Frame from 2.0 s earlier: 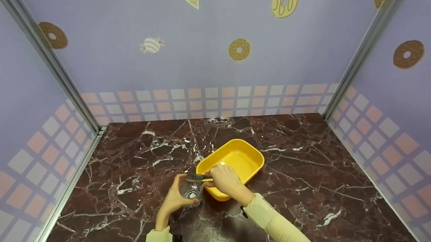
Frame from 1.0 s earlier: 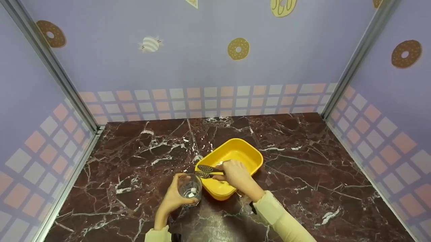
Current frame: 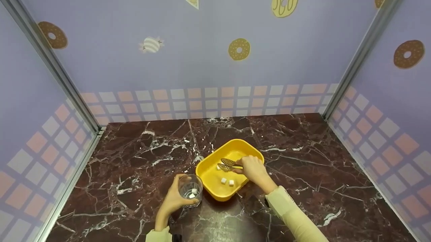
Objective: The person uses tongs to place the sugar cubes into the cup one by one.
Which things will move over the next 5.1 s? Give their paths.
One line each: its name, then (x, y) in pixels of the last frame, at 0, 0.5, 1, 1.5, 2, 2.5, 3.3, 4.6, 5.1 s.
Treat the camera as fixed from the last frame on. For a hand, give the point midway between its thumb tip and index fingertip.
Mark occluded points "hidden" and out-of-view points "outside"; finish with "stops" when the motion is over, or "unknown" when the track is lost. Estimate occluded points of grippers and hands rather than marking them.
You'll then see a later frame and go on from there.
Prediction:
yellow-handled tongs: (231, 165) (234, 166) (233, 167) (232, 167) (232, 168) (233, 167) (234, 167) (212, 172) (204, 177)
white sugar cube: hidden hidden hidden (226, 167) (226, 168) (227, 167) (227, 167) (202, 172) (195, 178)
right hand: (233, 167) (236, 167) (235, 167) (236, 167) (236, 167) (236, 167) (236, 167) (215, 173) (208, 178)

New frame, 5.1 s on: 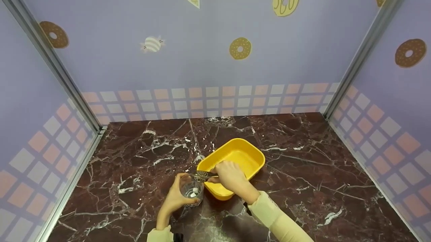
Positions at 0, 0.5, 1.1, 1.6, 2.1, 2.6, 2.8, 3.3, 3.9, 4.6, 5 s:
yellow-handled tongs: (205, 176) (202, 177) (204, 175) (210, 173) (218, 169) (228, 164) stops
right hand: (209, 177) (206, 179) (209, 179) (213, 176) (221, 170) (230, 165) stops

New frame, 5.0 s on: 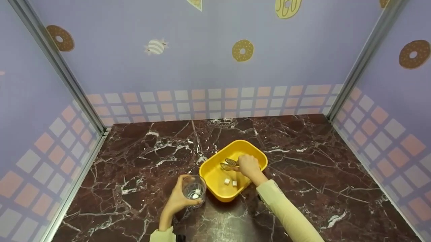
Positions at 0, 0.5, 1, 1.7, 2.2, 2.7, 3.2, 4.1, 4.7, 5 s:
yellow-handled tongs: (233, 165) (234, 162) (235, 160) (235, 160) (237, 161) (238, 161) (238, 161) (221, 162) (205, 176) (202, 181)
white sugar cube: (226, 164) (226, 164) (226, 164) (228, 161) (229, 161) (230, 161) (229, 158) (209, 159) (191, 174) (191, 181)
right hand: (235, 165) (235, 163) (237, 161) (238, 161) (239, 162) (240, 163) (239, 162) (223, 163) (211, 178) (209, 183)

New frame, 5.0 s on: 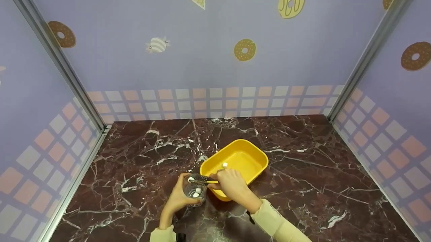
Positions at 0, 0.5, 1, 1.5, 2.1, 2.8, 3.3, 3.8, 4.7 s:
yellow-handled tongs: (203, 179) (205, 180) (218, 174) (231, 167) (236, 162) (233, 164) stops
white sugar cube: (191, 179) (193, 194) hidden hidden hidden hidden hidden hidden hidden
right hand: (210, 182) (212, 183) (222, 176) (233, 169) (238, 163) stops

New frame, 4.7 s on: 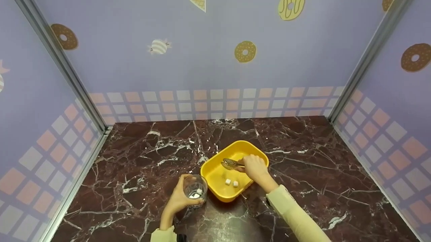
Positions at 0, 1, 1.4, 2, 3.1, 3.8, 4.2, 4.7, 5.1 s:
yellow-handled tongs: (233, 164) (210, 172) (205, 179) (213, 177) (234, 174) (234, 178) (234, 179) (234, 177) (233, 174)
white sugar cube: (224, 164) (200, 171) (195, 179) (197, 196) hidden hidden hidden hidden hidden
right hand: (235, 165) (214, 174) (210, 181) (218, 178) (236, 175) (237, 178) (238, 178) (237, 176) (236, 174)

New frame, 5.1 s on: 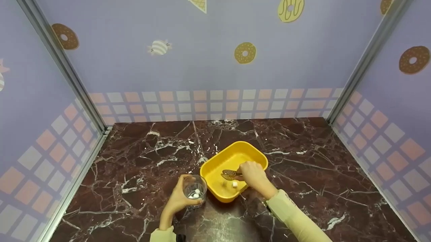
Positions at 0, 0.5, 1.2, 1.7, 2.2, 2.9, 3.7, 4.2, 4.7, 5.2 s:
yellow-handled tongs: (232, 175) (222, 170) (203, 177) (202, 180) (208, 178) (227, 172) (238, 176) (238, 179) stops
white sugar cube: (225, 175) (214, 171) (194, 178) (191, 193) stops
right hand: (235, 175) (226, 171) (208, 178) (207, 181) (213, 180) (230, 174) (241, 176) stops

